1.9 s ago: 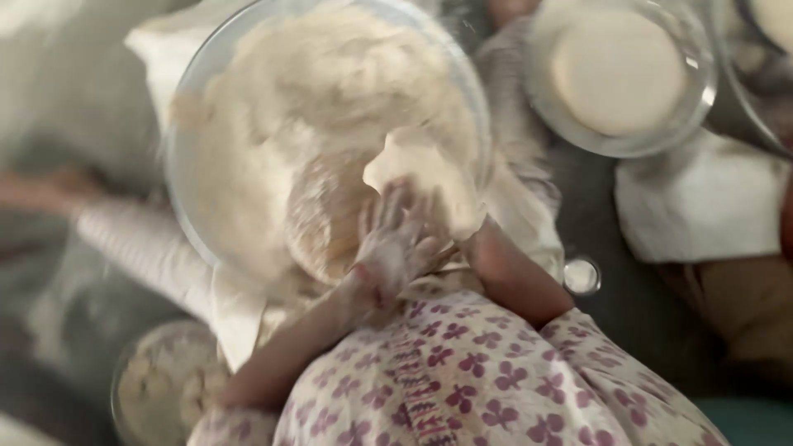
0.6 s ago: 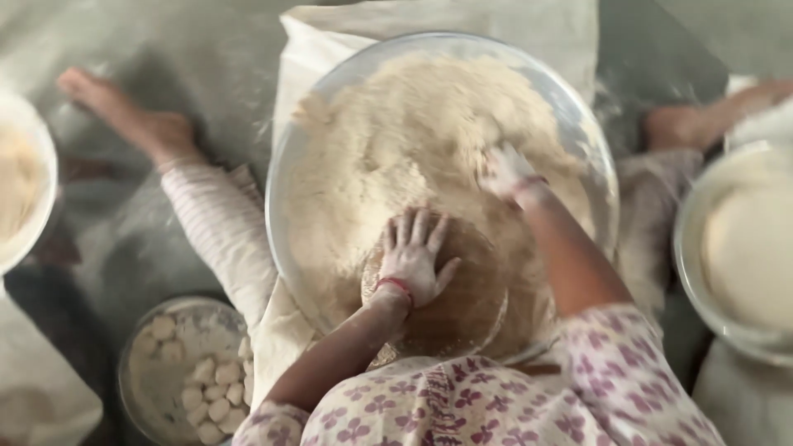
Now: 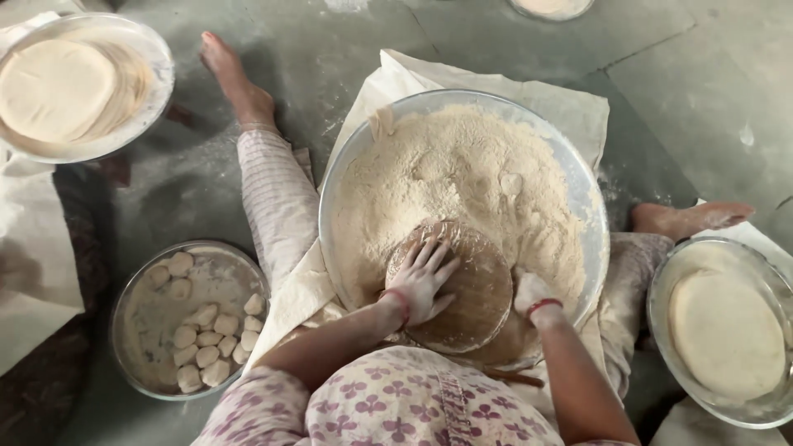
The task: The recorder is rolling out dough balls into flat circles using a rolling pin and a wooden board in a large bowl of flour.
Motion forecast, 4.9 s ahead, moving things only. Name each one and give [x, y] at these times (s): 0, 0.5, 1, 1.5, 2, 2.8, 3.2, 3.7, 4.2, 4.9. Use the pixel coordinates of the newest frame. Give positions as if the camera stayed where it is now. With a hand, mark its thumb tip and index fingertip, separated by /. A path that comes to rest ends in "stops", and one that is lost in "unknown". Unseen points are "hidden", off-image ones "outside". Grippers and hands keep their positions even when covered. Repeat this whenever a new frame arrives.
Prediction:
wooden rolling pin: [506, 375] [398, 336] [432, 322] [469, 236] [470, 236] [469, 227] [465, 268] [449, 298] [408, 317] [485, 213]
floury piece of dough: hidden hidden hidden [474, 246] [474, 246] [474, 246] [474, 246] [474, 246] [453, 282] [463, 258]
left hand: [451, 294]/[453, 254] [371, 345]/[360, 331] [403, 318]/[401, 306] [434, 213]/[429, 173] [429, 205]/[419, 167] [430, 189]/[416, 152] [415, 253]/[419, 222] [406, 307]/[402, 275] [363, 338]/[372, 314] [435, 188]/[418, 151]
right hand: [523, 287]/[516, 274] [472, 249]/[472, 235] [433, 250]/[446, 217] [534, 240]/[544, 230] [536, 246]/[542, 262] [533, 241]/[541, 250] [533, 285]/[540, 288] [507, 303]/[517, 294] [443, 294]/[444, 253] [544, 222]/[571, 202]

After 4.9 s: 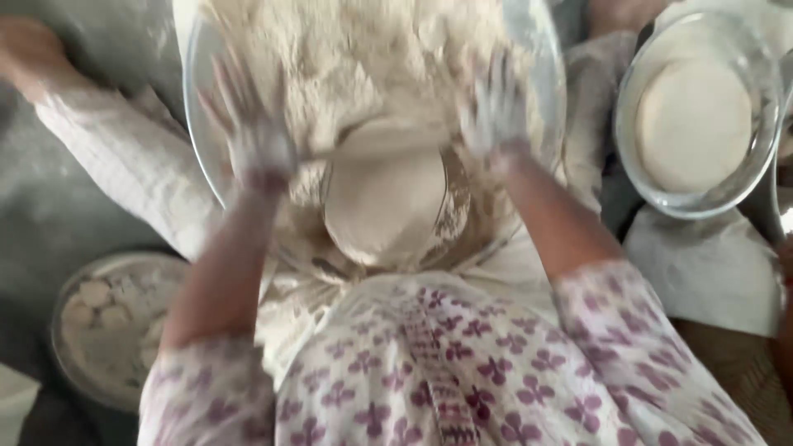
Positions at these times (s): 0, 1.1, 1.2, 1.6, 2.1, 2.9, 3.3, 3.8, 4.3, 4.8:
wooden rolling pin: [378, 149] [389, 233] [393, 210] [392, 172] [469, 272] stops
floury piece of dough: [385, 190] [380, 175] [391, 177] [391, 177] [393, 173] [560, 187] [732, 116] [708, 123] stops
floury piece of dough: [426, 33] [426, 33] [426, 33] [426, 33] [426, 33] [426, 33] [426, 33] [440, 56] [454, 80] hidden
left hand: [312, 118]/[266, 69] [343, 255]/[342, 237] [336, 229]/[309, 183] [322, 158]/[296, 115] [362, 220]/[382, 227] [389, 220]/[393, 193] [402, 200]/[390, 148] [424, 179]/[402, 120] [424, 177]/[402, 120] [404, 175]/[377, 125]
right hand: [468, 98]/[494, 57] [402, 179]/[423, 135] [448, 169]/[471, 130] [462, 138]/[479, 105] [430, 121]/[430, 120] [597, 148]/[590, 144] [671, 83]/[715, 75] [419, 28]/outside [460, 106]/[442, 87] [473, 145]/[459, 124]

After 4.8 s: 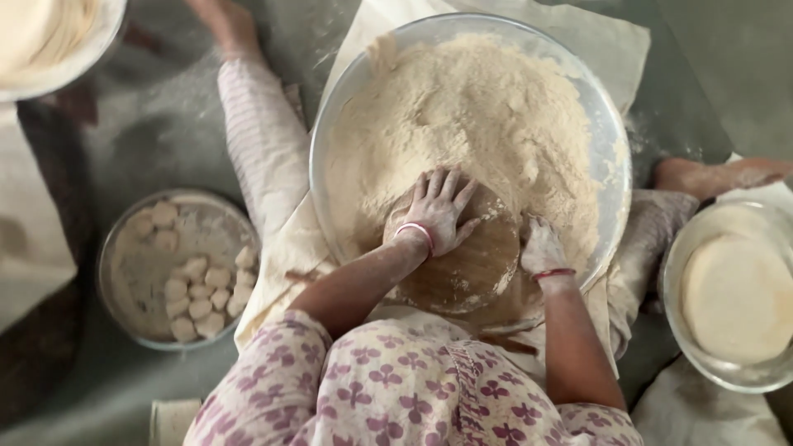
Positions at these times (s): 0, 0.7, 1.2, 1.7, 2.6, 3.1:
wooden rolling pin: [477, 334] [405, 294] [459, 285] [461, 212] [481, 203] [475, 218]
left hand: [476, 223]/[473, 176] [370, 301]/[351, 286] [423, 291]/[430, 264] [437, 177]/[427, 129] [452, 168]/[441, 117] [453, 191]/[449, 142]
right hand: [532, 234]/[526, 212] [465, 190]/[467, 174] [434, 201]/[450, 163] [546, 202]/[563, 193] [563, 206]/[571, 214] [563, 220]/[576, 224]

